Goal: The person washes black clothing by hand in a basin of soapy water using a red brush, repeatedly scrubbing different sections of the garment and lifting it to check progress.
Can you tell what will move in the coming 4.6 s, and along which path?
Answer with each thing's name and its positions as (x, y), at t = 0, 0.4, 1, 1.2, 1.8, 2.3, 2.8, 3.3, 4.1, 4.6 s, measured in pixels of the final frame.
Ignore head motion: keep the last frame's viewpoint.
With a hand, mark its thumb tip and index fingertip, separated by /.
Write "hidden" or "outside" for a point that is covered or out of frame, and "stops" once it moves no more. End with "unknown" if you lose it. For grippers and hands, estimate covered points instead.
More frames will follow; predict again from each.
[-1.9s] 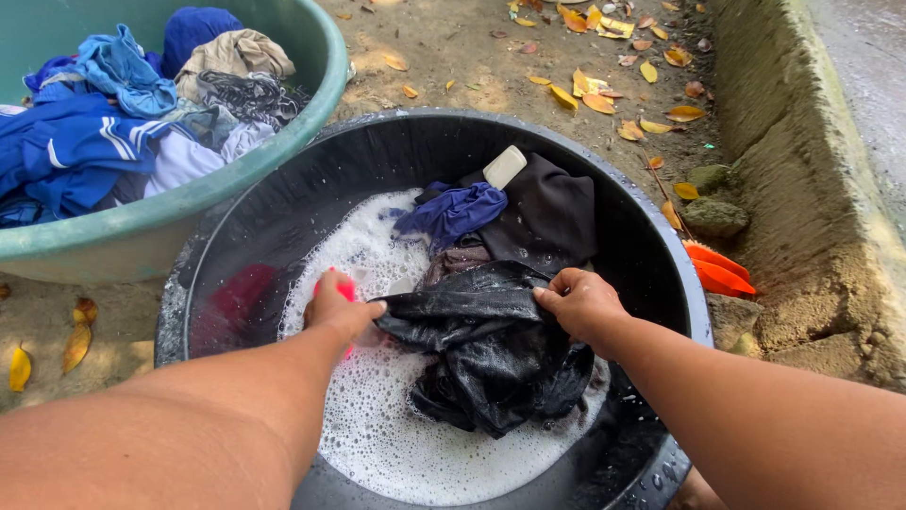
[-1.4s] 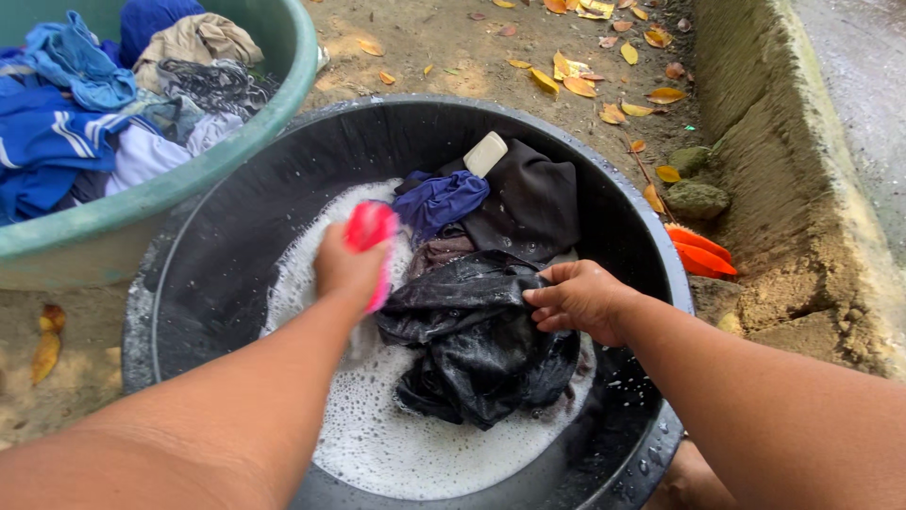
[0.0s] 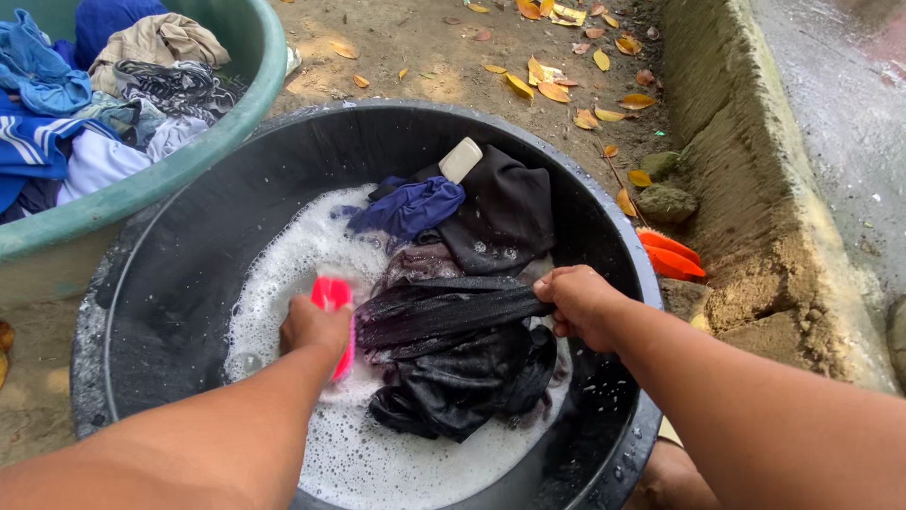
red scrub brush: (335, 323) (343, 320) (319, 329) (303, 332) (342, 414) (341, 384) (394, 212) (308, 314) (447, 305) (385, 321)
wet black garment: (456, 351) (463, 348) (466, 333) (454, 350) (447, 324) (493, 300) (471, 350) (457, 378) (488, 380) (460, 421)
left hand: (371, 302)/(342, 297) (375, 308)/(327, 292) (342, 320)/(291, 302) (367, 334)/(340, 309) (368, 367)/(362, 370) (356, 319)/(367, 330) (401, 155)/(403, 177) (363, 293)/(351, 284) (447, 338)/(458, 322) (437, 279)/(421, 282)
right hand: (533, 287)/(533, 296) (553, 273)/(557, 290) (558, 193)/(573, 191) (464, 377)/(484, 316) (470, 219)/(461, 233) (640, 223)/(608, 221) (498, 347)/(499, 293) (512, 368)/(514, 356) (506, 292)/(501, 312) (441, 412)/(394, 389)

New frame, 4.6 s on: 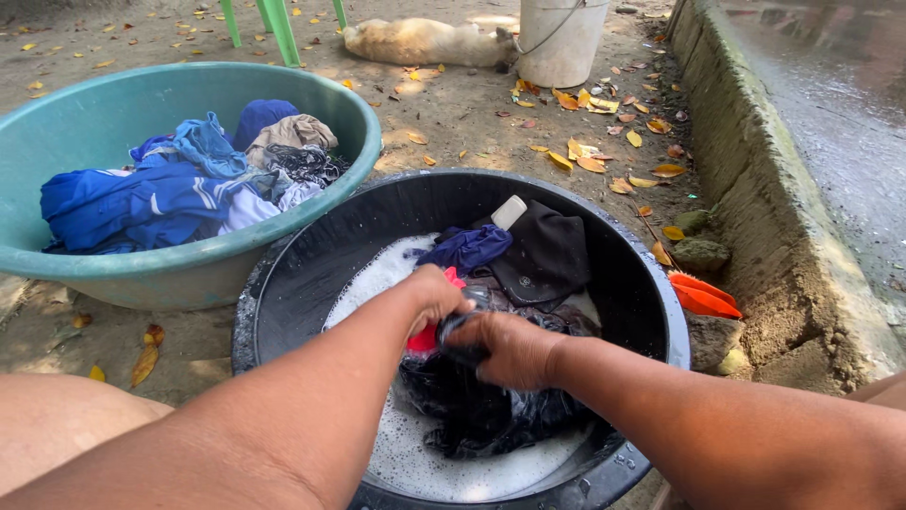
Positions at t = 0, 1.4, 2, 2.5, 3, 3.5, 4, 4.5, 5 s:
red scrub brush: (433, 312) (338, 308) (352, 335) (357, 340) (407, 268) (484, 264) (415, 309) (412, 308) (457, 298)
wet black garment: (488, 397) (494, 357) (476, 340) (476, 341) (491, 335) (507, 347) (508, 341) (499, 345) (509, 348)
left hand: (474, 280)/(461, 286) (376, 290)/(353, 268) (362, 359)/(338, 318) (363, 344)/(347, 335) (423, 268)/(395, 248) (506, 254)/(488, 232) (443, 300)/(416, 281) (452, 297)/(432, 276) (469, 301)/(456, 273)
right hand: (475, 364)/(442, 347) (571, 285)/(576, 272) (513, 303)/(517, 309) (512, 315)/(521, 313) (529, 285)/(534, 281) (538, 309)/(545, 308) (572, 312)/(578, 328) (570, 287)/(569, 316) (568, 284)/(564, 316)

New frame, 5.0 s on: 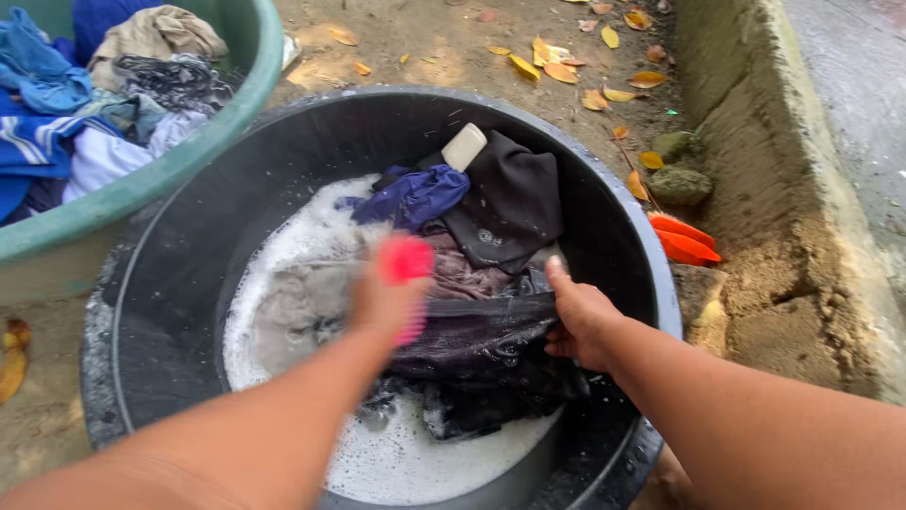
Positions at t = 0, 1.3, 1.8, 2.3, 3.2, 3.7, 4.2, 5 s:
red scrub brush: (406, 283) (387, 277) (447, 252) (383, 268) (427, 201) outside outside (190, 78)
wet black garment: (474, 354) (469, 344) (475, 347) (464, 358) outside outside outside (445, 423)
left hand: (421, 287)/(404, 250) (416, 280)/(386, 242) (459, 271)/(434, 227) (430, 280)/(420, 224) (467, 242)/(472, 224) outside outside (170, 98)/(204, 101)
right hand: (549, 261)/(543, 300) (567, 255)/(534, 271) (556, 263)/(516, 287) (509, 217)/(503, 244) (451, 292)/(489, 294) (434, 277)/(430, 269) (554, 226)/(551, 206) (794, 76)/(738, 104)

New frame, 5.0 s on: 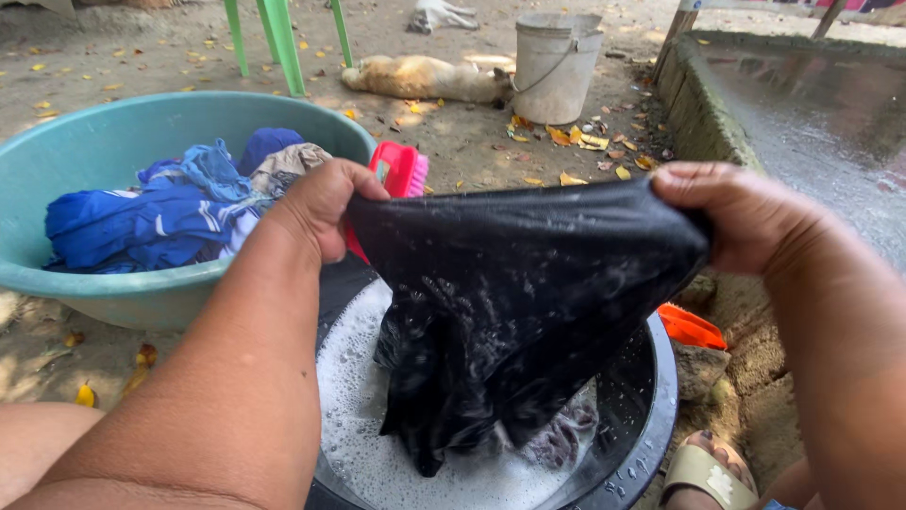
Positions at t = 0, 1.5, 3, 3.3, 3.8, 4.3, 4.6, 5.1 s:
red scrub brush: (389, 184) (412, 321) (357, 323) (423, 300) (395, 346) (415, 336) (429, 349) (425, 345)
wet black garment: (503, 297) (480, 392) (468, 385) (467, 389) (474, 396) (481, 404) stops
left hand: (381, 192)/(391, 194) (440, 321)/(415, 297) (360, 334)/(344, 306) (429, 301)/(424, 284) (432, 345)/(412, 313) (437, 336)/(419, 307) (445, 349)/(424, 324) (442, 354)/(425, 317)
right hand: (646, 183)/(630, 195) (549, 345)/(545, 354) (545, 338)/(542, 345) (548, 337)/(544, 343) (568, 337)/(564, 338) (572, 333)/(564, 343) (572, 334)/(567, 347) (573, 325)/(568, 339)

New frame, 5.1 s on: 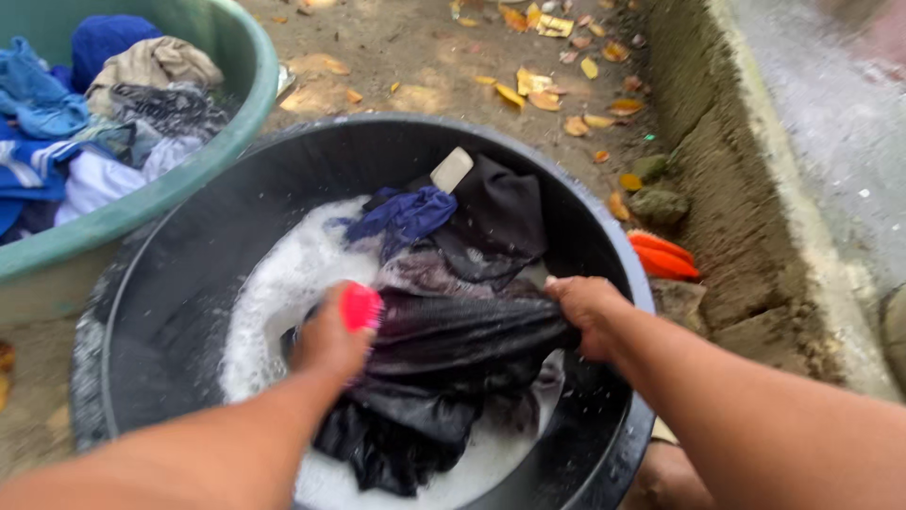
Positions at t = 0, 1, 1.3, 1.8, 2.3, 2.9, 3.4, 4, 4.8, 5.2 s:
red scrub brush: (360, 317) outside outside outside (146, 131) (235, 339) (453, 255) (381, 341) (489, 276) (386, 278)
wet black garment: (439, 380) (408, 400) (369, 378) (412, 315) (390, 359) (418, 370) (439, 376) (437, 395) (464, 395) (453, 375)
left hand: (382, 327)/(357, 281) outside outside outside (138, 145)/(177, 132) (274, 350)/(247, 317) (457, 262)/(434, 217) (408, 338)/(386, 298) (473, 303)/(451, 254) (410, 286)/(379, 245)
right hand: (546, 277)/(540, 294) (497, 309)/(479, 295) (495, 317)/(488, 305) (628, 172)/(580, 158) (584, 292)/(588, 271) (482, 327)/(496, 315) (505, 287)/(496, 293) (503, 317)/(515, 318) (539, 275)/(527, 284) (538, 255)/(507, 284)

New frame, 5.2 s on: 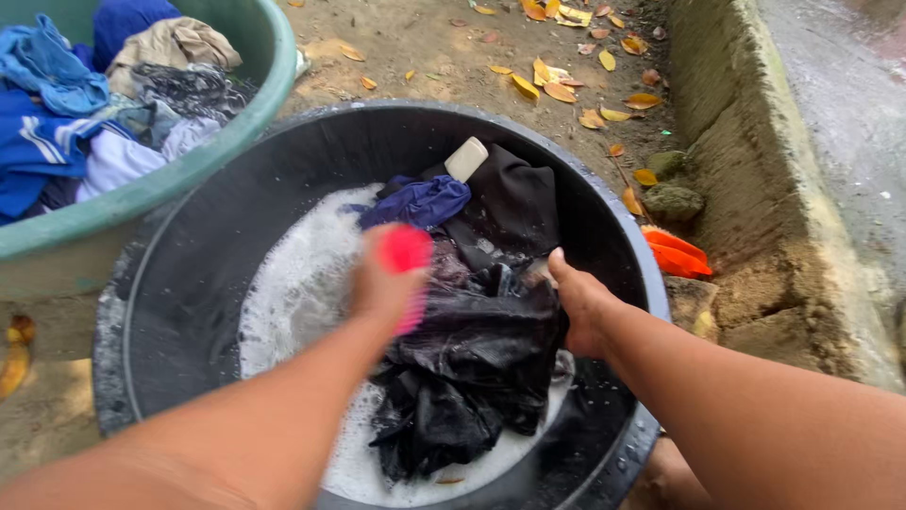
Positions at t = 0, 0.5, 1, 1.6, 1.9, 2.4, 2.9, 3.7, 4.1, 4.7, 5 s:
red scrub brush: (406, 269) (440, 271) (281, 309) (386, 338) (205, 130) (523, 276) (486, 272) (295, 177) (326, 216) (317, 307) (311, 209)
wet black garment: (467, 368) (474, 369) (476, 360) (500, 330) (423, 275) (380, 303) (387, 304) (415, 338) (442, 346) (432, 325) (443, 345)
left hand: (429, 278)/(400, 236) (439, 284)/(418, 248) (358, 319)/(328, 303) (419, 337)/(406, 333) (272, 180)/(265, 173) (496, 303)/(488, 250) (478, 289)/(466, 252) (377, 211)/(369, 217) (360, 238)/(332, 229) (365, 339)/(368, 309) (341, 229)/(336, 234)
right hand: (558, 253)/(524, 281) (564, 241)/(538, 285) (516, 290)/(522, 299) (727, 143)/(700, 156) (692, 182)/(684, 191) (574, 256)/(548, 269) (562, 241)/(535, 261) (535, 402)/(516, 388) (543, 303)/(556, 272) (471, 349)/(463, 301) (478, 355)/(479, 312)

